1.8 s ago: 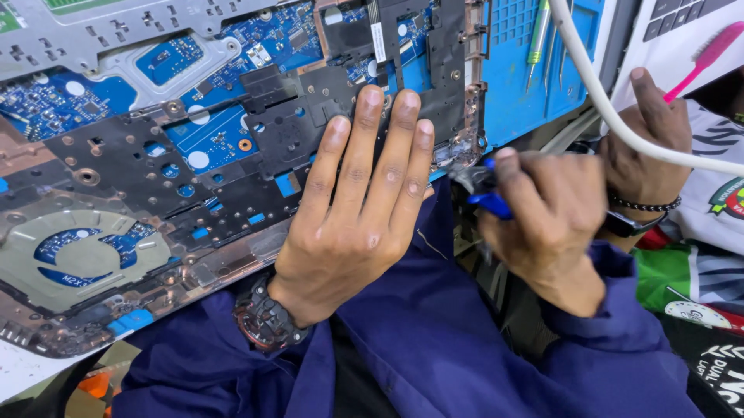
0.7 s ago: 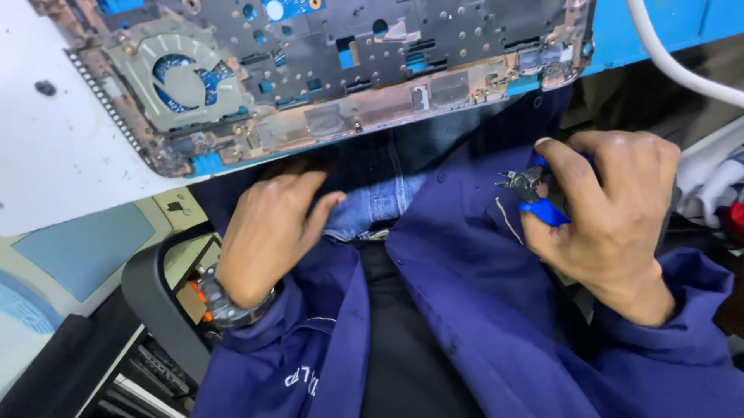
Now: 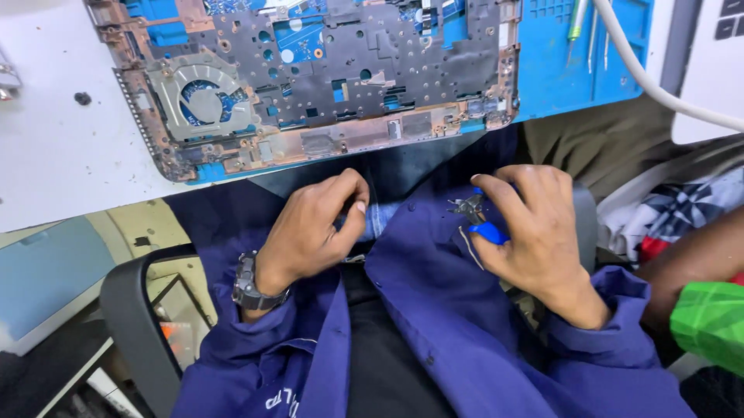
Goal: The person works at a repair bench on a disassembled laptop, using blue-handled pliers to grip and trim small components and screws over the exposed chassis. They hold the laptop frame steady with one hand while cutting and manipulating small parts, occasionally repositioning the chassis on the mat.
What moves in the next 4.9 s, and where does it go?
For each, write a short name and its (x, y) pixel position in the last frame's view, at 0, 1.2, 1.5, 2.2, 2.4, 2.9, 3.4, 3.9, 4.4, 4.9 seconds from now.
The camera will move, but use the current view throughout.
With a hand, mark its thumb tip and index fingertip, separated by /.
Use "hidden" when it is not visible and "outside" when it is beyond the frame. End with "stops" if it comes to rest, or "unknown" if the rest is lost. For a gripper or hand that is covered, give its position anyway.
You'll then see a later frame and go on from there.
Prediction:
blue-handled cutting pliers: (482, 216) (526, 138) (530, 138) (539, 145) (462, 199) (532, 174) (527, 213) (526, 221) (523, 223) (510, 221)
left hand: (359, 207)/(357, 206) (358, 150)/(351, 139) (359, 149)/(352, 137) (367, 150)/(359, 139) (392, 206)/(389, 189) (398, 159)/(413, 142) (511, 93)/(513, 85) (498, 99)/(501, 108) (513, 82)/(503, 103) (500, 89)/(500, 83)
right hand: (478, 226)/(478, 180) (535, 149)/(539, 120) (560, 155)/(549, 138) (516, 160)/(542, 103) (446, 226)/(446, 177) (496, 183)/(494, 154) (505, 198)/(497, 180) (503, 207)/(497, 182) (499, 211)/(494, 186) (487, 211)/(485, 185)

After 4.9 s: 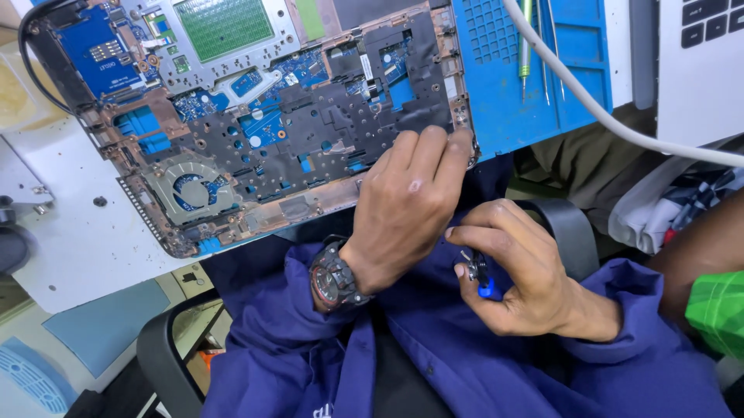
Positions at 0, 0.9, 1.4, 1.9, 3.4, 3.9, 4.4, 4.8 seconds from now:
blue-handled cutting pliers: (480, 274) (495, 269) (479, 278) (490, 287) (472, 286) (482, 290) (479, 288) (487, 285)
left hand: (458, 142)/(457, 137) (402, 163)/(402, 185) (441, 142)/(442, 139) (445, 116)/(451, 133) (417, 144)/(436, 125) (439, 129)/(452, 135) (451, 125)/(450, 114) (310, 181)/(307, 174)
right hand: (457, 265)/(453, 239) (463, 262)/(466, 230) (452, 270)/(448, 242) (463, 272)/(454, 244) (447, 275)/(438, 247) (457, 276)/(446, 250) (450, 279)/(438, 248) (460, 272)/(452, 242)

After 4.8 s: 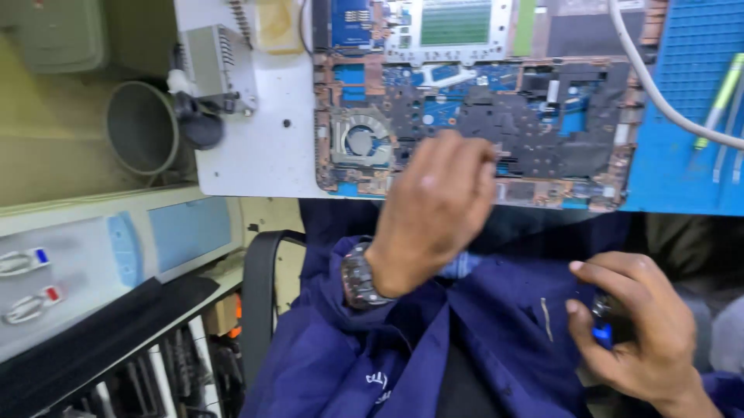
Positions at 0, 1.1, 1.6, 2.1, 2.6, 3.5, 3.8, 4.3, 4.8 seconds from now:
blue-handled cutting pliers: (602, 322) (598, 211) (565, 170) (543, 164) (548, 165) (533, 162) (535, 165) stops
small black plastic fragment with metal insert: hidden (477, 148) (478, 153) (484, 148) (494, 148) (488, 143) stops
left hand: (484, 163)/(484, 157) (455, 162)/(466, 151) (490, 162)/(455, 131) (492, 159)/(476, 151) (497, 151)/(487, 137) (490, 150)/(479, 134) (491, 148)/(480, 134) (491, 147)/(482, 139) (488, 142)/(479, 139)
right hand: (574, 300)/(579, 269) (562, 197)/(592, 157) (536, 171)/(564, 100) (524, 170)/(530, 123) (537, 168)/(540, 126) (509, 180)/(524, 123) (513, 176)/(523, 123) (512, 168)/(521, 132) (513, 171)/(522, 144)

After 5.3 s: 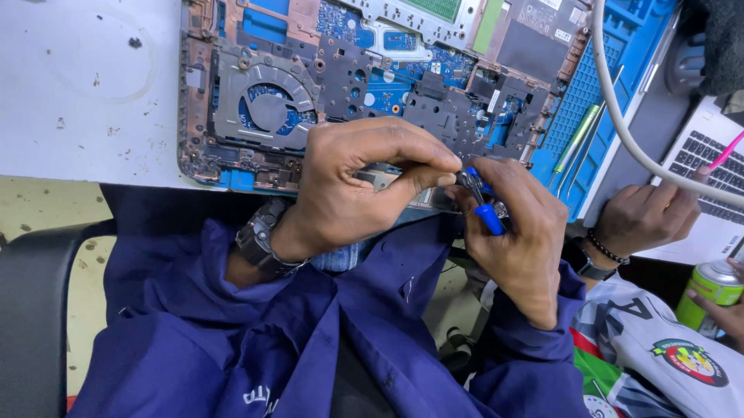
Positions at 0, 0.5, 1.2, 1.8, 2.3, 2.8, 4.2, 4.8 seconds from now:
left hand: (457, 168)/(458, 164) (454, 167)/(455, 163) (454, 169)/(457, 161) (451, 162)/(456, 155) (451, 169)/(449, 176) (452, 170)/(451, 149) (453, 170)/(447, 160) (450, 171)/(446, 162)
right hand: (462, 182)/(464, 173) (448, 182)/(471, 168) (464, 184)/(481, 141) (438, 198)/(463, 160) (453, 188)/(495, 158) (448, 197)/(493, 131) (456, 217)/(470, 137) (445, 213)/(470, 158)

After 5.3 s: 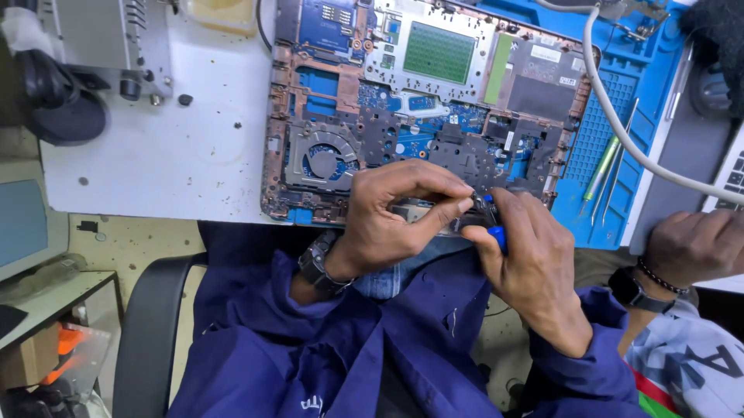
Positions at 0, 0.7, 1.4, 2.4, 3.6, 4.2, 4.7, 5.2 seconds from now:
blue-handled cutting pliers: (491, 217) (495, 211) (505, 210) (502, 211) (498, 219) (491, 221) (493, 223) (551, 235)
small black plastic fragment with metal insert: (474, 199) (475, 198) (477, 198) (474, 201) (472, 210) (473, 211) (476, 209) (432, 195)
left hand: (467, 198)/(467, 192) (468, 200)/(467, 191) (469, 201)/(473, 190) (472, 203)/(468, 191) (467, 206)/(463, 207) (467, 209)/(463, 210) (470, 206)/(466, 204) (438, 200)/(422, 188)
right hand: (467, 226)/(492, 191) (464, 227)/(491, 183) (494, 215)/(506, 168) (500, 218)/(514, 156) (495, 220)/(500, 167) (479, 228)/(518, 209) (484, 222)/(518, 216) (577, 209)/(571, 209)

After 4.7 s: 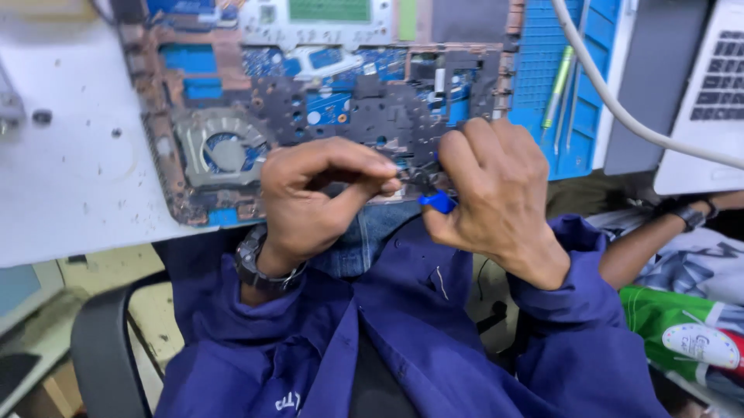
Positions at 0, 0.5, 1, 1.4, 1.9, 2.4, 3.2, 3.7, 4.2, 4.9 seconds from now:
blue-handled cutting pliers: (432, 183) (490, 188) (511, 186) (496, 190) (478, 194) (461, 198) (437, 191) (436, 186) (434, 187) (432, 194)
small black plastic fragment with metal insert: (401, 175) (365, 165) (366, 163) (365, 164) (364, 164) (362, 164) (393, 170) (401, 178) (403, 184) (407, 192)
left hand: (395, 172)/(387, 172) (372, 169)/(351, 160) (376, 162)/(350, 154) (352, 166)/(342, 152) (367, 161)/(343, 154) (368, 160)/(344, 151) (390, 175)/(388, 162) (400, 187)/(392, 173) (399, 187)/(395, 175) (400, 190)/(400, 184)
right hand: (422, 185)/(459, 170) (518, 150)/(509, 151) (532, 159)/(522, 167) (527, 147)/(511, 177) (524, 153)/(504, 171) (491, 157)/(479, 165) (444, 203)/(467, 163) (436, 198)/(452, 157) (430, 197)/(450, 154) (424, 204)/(444, 157)

